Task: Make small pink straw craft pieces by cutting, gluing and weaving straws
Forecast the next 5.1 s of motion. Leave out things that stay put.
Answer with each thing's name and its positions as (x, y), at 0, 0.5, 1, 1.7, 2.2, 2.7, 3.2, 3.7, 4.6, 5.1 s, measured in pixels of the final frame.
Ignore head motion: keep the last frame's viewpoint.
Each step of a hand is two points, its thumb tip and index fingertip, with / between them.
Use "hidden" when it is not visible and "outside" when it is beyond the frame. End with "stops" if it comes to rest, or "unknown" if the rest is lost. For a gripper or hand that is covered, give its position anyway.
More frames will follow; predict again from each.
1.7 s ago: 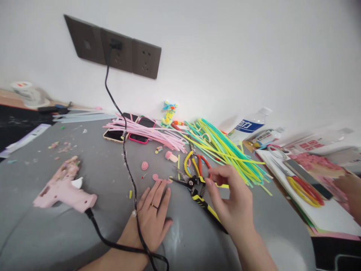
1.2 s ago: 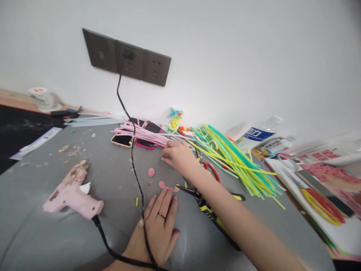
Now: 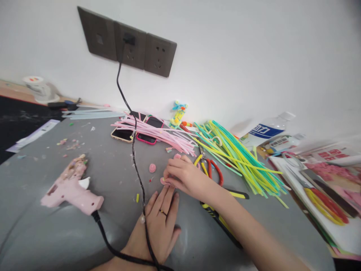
right hand: (164, 179)/(166, 182) (164, 180)/(168, 181) (163, 180)/(165, 182) (163, 180)/(165, 182) (162, 181)/(163, 182) (165, 178)/(167, 179) (164, 177)/(166, 179) (178, 160)/(173, 164) (166, 176)/(170, 178) (164, 179)/(165, 181)

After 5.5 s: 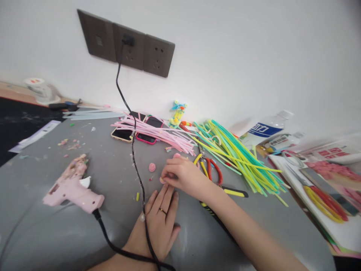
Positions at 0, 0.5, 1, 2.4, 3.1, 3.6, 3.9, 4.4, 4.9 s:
black and yellow pliers: (208, 202) (208, 202) (208, 202) (208, 202) (208, 202) (208, 202) (208, 202) (213, 196) (227, 192)
left hand: (177, 220)/(178, 193) (176, 219)/(177, 194) (176, 219)/(178, 193) (174, 219)/(178, 193) (175, 219)/(179, 194) (169, 220)/(178, 193) (166, 212)/(175, 196) stops
right hand: (163, 177)/(165, 180) (164, 178)/(165, 181) (164, 178)/(165, 182) (165, 175)/(167, 178) (192, 157)/(184, 157) (204, 201)/(202, 210) (200, 214)/(196, 223) (213, 210)/(213, 201) (224, 207)/(225, 197)

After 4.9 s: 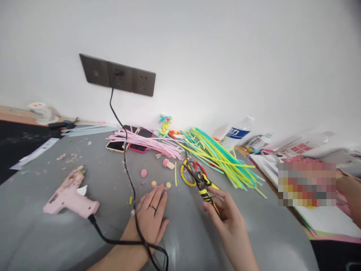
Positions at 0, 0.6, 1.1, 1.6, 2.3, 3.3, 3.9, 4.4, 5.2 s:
black and yellow pliers: (205, 187) (187, 178) (183, 178) stops
left hand: (158, 215)/(167, 194) (155, 215)/(165, 199) (155, 215)/(165, 199) (155, 212)/(165, 201) (166, 212)/(169, 209) (178, 247)/(171, 249) (161, 217)/(157, 232) (155, 206)/(165, 197) (156, 207)/(165, 192)
right hand: (206, 201)/(208, 193) (195, 194)/(188, 190) (192, 192)/(185, 188) (191, 194)/(185, 187) (165, 209)/(166, 213) (169, 250)/(176, 237) (177, 201)/(175, 210) (169, 196)/(170, 197) (165, 194)/(169, 205)

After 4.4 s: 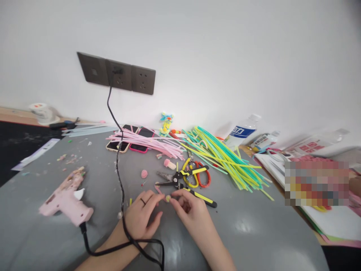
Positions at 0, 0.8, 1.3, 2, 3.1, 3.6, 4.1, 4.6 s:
left hand: (156, 208)/(166, 199) (157, 209)/(166, 194) (156, 210)/(166, 194) (161, 210)/(166, 195) (159, 211)/(168, 196) (159, 212)/(168, 197) (155, 207)/(162, 194) (156, 206)/(160, 188)
right hand: (170, 198)/(171, 199) (166, 195)/(170, 207) (176, 191)/(181, 204) (190, 189)/(195, 202) (195, 196)/(196, 195) stops

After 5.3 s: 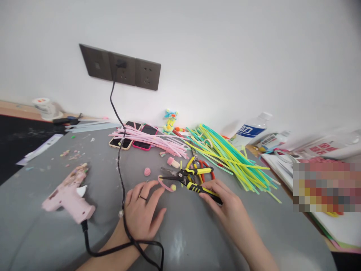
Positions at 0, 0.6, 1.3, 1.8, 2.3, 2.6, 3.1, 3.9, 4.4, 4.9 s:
black and yellow pliers: (191, 178) (197, 192) (205, 195) (213, 178) (204, 175) stops
short pink craft strip with round ends: (166, 187) (169, 202) (166, 201) (172, 198) (175, 200) (175, 203) (179, 199) (165, 188) (173, 198) (173, 204)
left hand: (159, 204)/(164, 190) (157, 195)/(162, 187) (161, 198)/(159, 204) (161, 200)/(165, 205) (162, 202)/(167, 206) (162, 206)/(166, 211) (158, 202)/(157, 206) (155, 191)/(156, 200) (157, 197)/(158, 205) (155, 196)/(158, 204)
right hand: (202, 191)/(200, 191) (213, 205)/(210, 207) (217, 206)/(216, 206) (225, 195)/(225, 192) (197, 198)/(197, 193) (171, 208)/(170, 212) (179, 207)/(173, 211) (185, 190)/(184, 184) (174, 186)/(176, 192) (172, 211)/(167, 189)

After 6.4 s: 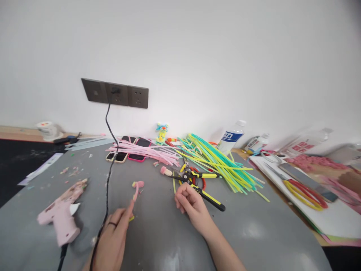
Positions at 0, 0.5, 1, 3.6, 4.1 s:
short pink craft strip with round ends: (136, 195) (136, 224) (136, 224) (157, 191) (165, 178)
pink hot glue gun: (61, 212) (61, 212) (61, 212) (61, 212) (65, 185)
right hand: (177, 192)/(178, 200) (177, 193)/(174, 200) (165, 197)/(163, 201) (152, 187)/(158, 190) (162, 175)/(167, 179)

